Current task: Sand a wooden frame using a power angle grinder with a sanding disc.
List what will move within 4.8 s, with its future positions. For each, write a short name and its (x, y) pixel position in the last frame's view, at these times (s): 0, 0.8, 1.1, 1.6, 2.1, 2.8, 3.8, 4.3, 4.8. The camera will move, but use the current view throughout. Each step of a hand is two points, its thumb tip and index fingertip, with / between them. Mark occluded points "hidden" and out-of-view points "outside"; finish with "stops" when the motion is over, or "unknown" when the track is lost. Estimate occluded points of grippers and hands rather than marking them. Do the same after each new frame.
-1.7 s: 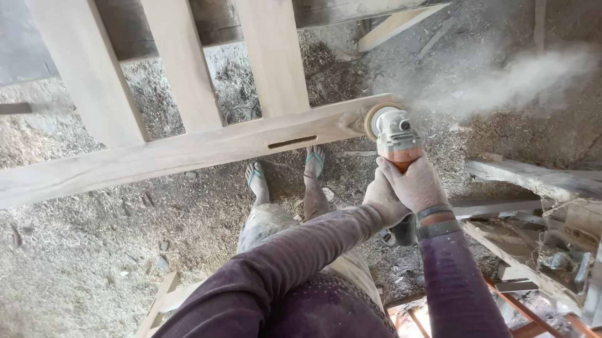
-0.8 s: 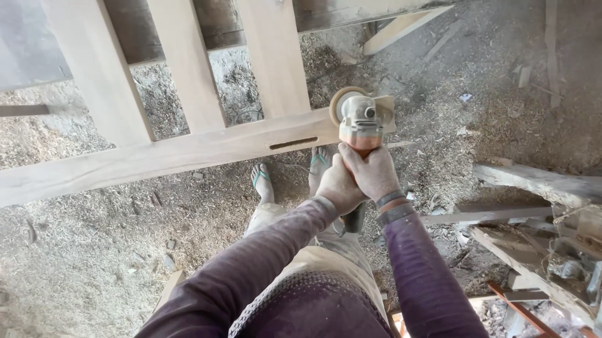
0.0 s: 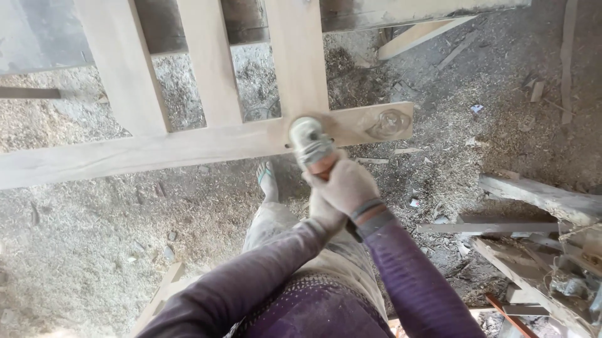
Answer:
orange and grey angle grinder: (320, 160) (298, 154) (261, 155) (197, 170) (256, 166) (139, 175) (279, 185) (309, 177) (207, 176)
left hand: (360, 189)/(347, 172) (322, 199)/(295, 171) (288, 201)/(263, 176) (233, 203)/(210, 178) (274, 200)/(261, 173) (171, 206)/(156, 183) (302, 220)/(286, 190) (322, 227)/(302, 199) (229, 217)/(216, 193)
right hand: (306, 174)/(331, 170) (277, 165)/(290, 165) (239, 171)/(257, 173) (180, 186)/(209, 179) (240, 183)/(272, 174) (123, 193)/(155, 182) (259, 198)/(288, 190) (286, 187)/(303, 185) (186, 193)/(215, 190)

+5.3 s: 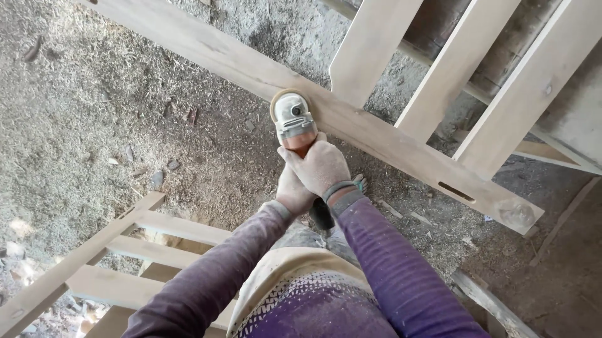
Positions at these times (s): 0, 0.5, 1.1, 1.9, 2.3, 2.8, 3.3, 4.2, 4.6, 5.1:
orange and grey angle grinder: (298, 138) (377, 189) (486, 236) (433, 209) (416, 193) hidden hidden outside outside (21, 18)
black power cord: hidden hidden hidden hidden (345, 202) (260, 191) (99, 66) hidden hidden hidden
left hand: (334, 179)/(325, 154) (400, 222)/(397, 200) (493, 285)/(476, 245) (463, 251)/(438, 219) (421, 269)/(394, 208) (165, 209)/(173, 206) outside/(16, 127) outside outside outside
right hand: (284, 151)/(315, 145) (360, 194)/(384, 194) (468, 235)/(474, 240) (424, 221)/(437, 211) (398, 211)/(400, 192) unknown

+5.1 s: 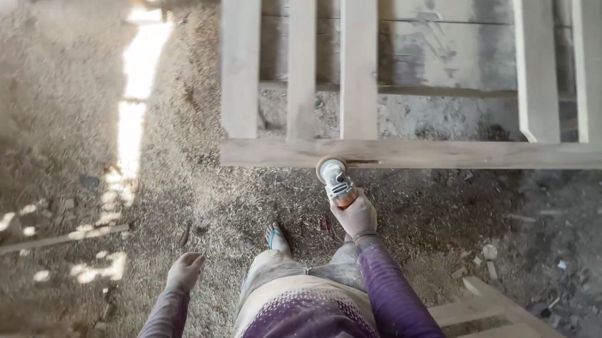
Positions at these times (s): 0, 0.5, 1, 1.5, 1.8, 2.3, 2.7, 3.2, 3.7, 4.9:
orange and grey angle grinder: (342, 195) (454, 194) (599, 203) outside outside (550, 197) (432, 198) (300, 194) (204, 196) outside
left hand: (205, 257)/(203, 257) (345, 173)/(324, 149) (394, 169)/(352, 143) (363, 180)/(335, 150) (389, 170)/(348, 144) (376, 167)/(369, 133) (271, 117)/(273, 82) (243, 110)/(253, 94) (176, 72)/(191, 73) outside
right hand: (332, 202)/(348, 194) (446, 197)/(461, 188) (583, 197)/(591, 197) outside outside (540, 192)/(543, 191) (421, 191)/(432, 190) (284, 194)/(300, 188) (191, 197)/(215, 189) outside

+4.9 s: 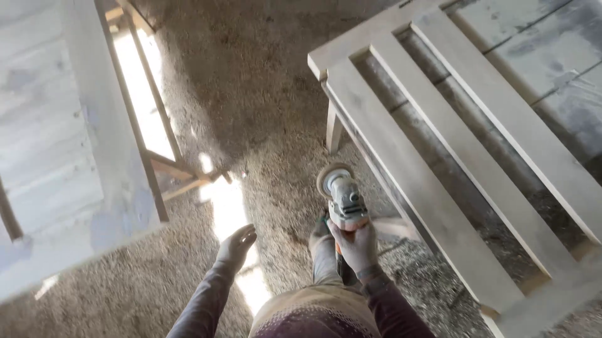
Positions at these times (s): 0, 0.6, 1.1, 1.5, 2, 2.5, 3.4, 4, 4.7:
orange and grey angle grinder: (349, 218) (347, 141) (278, 111) (302, 105) (313, 102) (315, 125) (438, 293) (461, 314) (449, 298)
left hand: (256, 236)/(253, 226) (294, 171)/(302, 158) (281, 142)/(292, 147) (288, 124)/(297, 135) (289, 130)/(304, 134) (287, 146)/(300, 150) (359, 140)/(380, 103) (352, 136)/(372, 101) (349, 137)/(372, 100)
right hand: (330, 222)/(336, 215) (331, 141)/(350, 137) (274, 79)/(296, 86) (292, 90)/(308, 98) (303, 83)/(318, 96) (306, 113)/(320, 123) (425, 276)/(433, 288) (453, 297)/(453, 305) (441, 282)/(441, 289)

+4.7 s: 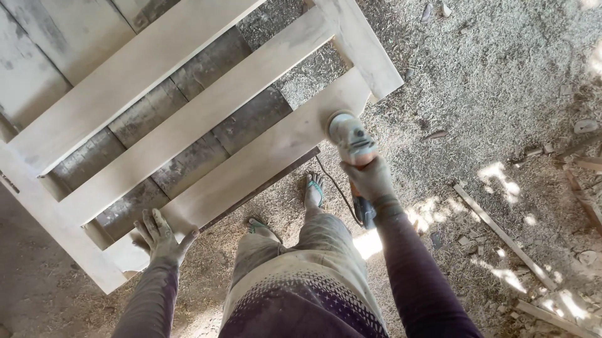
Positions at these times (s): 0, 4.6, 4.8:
black power cord: (337, 186) outside outside
left hand: (200, 233)/(153, 210) outside outside

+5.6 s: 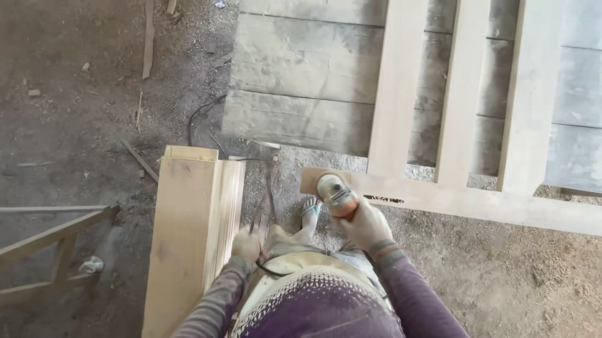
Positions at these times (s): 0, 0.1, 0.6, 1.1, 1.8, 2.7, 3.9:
orange and grey angle grinder: (342, 204) (329, 200) (360, 209) (320, 205) (412, 229) (407, 223) (337, 196)
black power cord: (263, 265) (262, 225) (281, 196) stops
left hand: (256, 226)/(260, 230) (257, 240)/(256, 239) (299, 242)/(297, 239) (338, 260)/(335, 241) (426, 287)/(418, 285) (414, 279)/(401, 231) (354, 245)/(341, 213)
right hand: (336, 216)/(349, 205) (324, 215)/(337, 202) (348, 217)/(363, 208) (314, 218)/(331, 206) (397, 235)/(416, 235) (392, 225)/(403, 221) (323, 205)/(338, 201)

